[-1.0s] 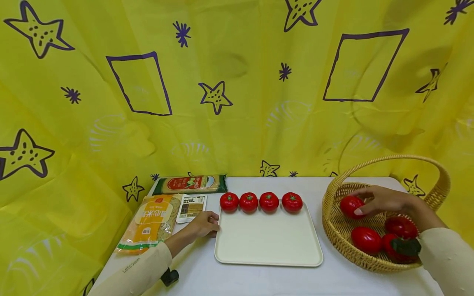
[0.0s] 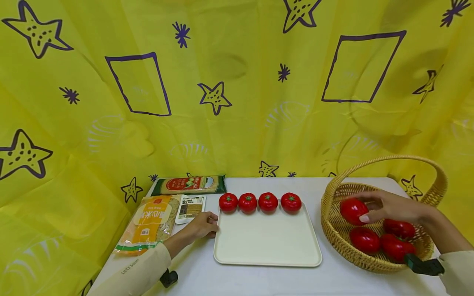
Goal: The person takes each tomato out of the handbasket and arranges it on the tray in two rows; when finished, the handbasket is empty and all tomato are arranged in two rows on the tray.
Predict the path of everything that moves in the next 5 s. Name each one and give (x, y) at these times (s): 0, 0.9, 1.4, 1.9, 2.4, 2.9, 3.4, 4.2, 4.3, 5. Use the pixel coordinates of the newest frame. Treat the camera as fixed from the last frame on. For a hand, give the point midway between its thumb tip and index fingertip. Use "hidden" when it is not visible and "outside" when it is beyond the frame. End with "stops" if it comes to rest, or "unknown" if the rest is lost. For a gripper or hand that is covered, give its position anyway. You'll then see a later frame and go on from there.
red tomato: (354, 211) (338, 235) (312, 237) (296, 231) (284, 227) (281, 223) (272, 226) (257, 221) (255, 221) (245, 224)
right hand: (358, 209) (342, 232) (316, 234) (295, 227) (282, 227) (277, 226) (267, 220) (252, 216) (251, 218) (243, 221)

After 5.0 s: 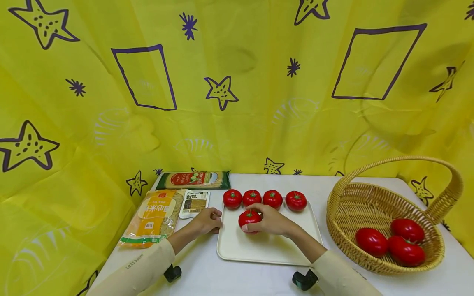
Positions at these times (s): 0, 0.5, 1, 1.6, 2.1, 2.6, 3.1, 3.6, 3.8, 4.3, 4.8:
red tomato: (250, 221) (245, 220) (241, 221) (237, 221) stops
right hand: (247, 219) (242, 218) (241, 221) (237, 221) (236, 222) (235, 221) (235, 221) (236, 221) stops

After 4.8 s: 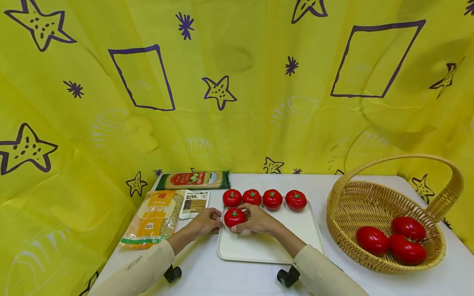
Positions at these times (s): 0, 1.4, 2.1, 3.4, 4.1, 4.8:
red tomato: (372, 240) (372, 240) (372, 240) (370, 239) (364, 232) (363, 232)
right hand: (239, 220) (279, 230) (350, 231) (362, 226) stops

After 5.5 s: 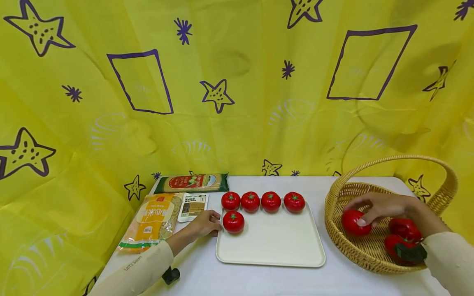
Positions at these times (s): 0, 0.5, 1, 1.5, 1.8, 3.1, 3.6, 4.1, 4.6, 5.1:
red tomato: (356, 223) (357, 219) (354, 219) (352, 222) (347, 222) (316, 234) (298, 230) (286, 228) (279, 225) (276, 224)
right hand: (357, 217) (360, 213) (357, 212) (355, 214) (351, 216) (321, 227) (300, 223) (285, 221) (279, 222) (275, 222)

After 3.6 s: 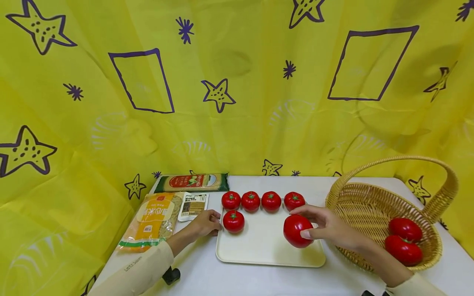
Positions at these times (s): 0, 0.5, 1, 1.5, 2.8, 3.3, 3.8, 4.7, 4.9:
red tomato: (298, 230) (286, 228) (280, 225) (276, 224) (272, 228) (270, 226) (270, 223) (263, 224) (262, 223)
right hand: (301, 223) (285, 221) (279, 222) (275, 222) (270, 221) (269, 225) (269, 220) (262, 224) (263, 224)

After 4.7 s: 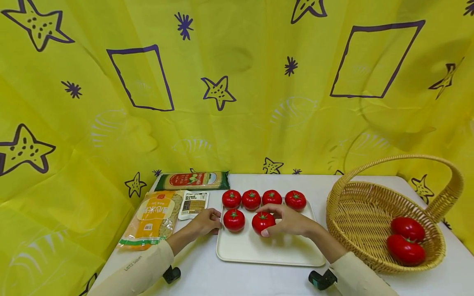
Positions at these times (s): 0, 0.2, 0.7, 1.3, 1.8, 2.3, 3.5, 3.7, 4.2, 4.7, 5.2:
right hand: (263, 224) (263, 223) (259, 218) (256, 220) (257, 221) (256, 220) (260, 219) (266, 219) (296, 224) (356, 220) (390, 208)

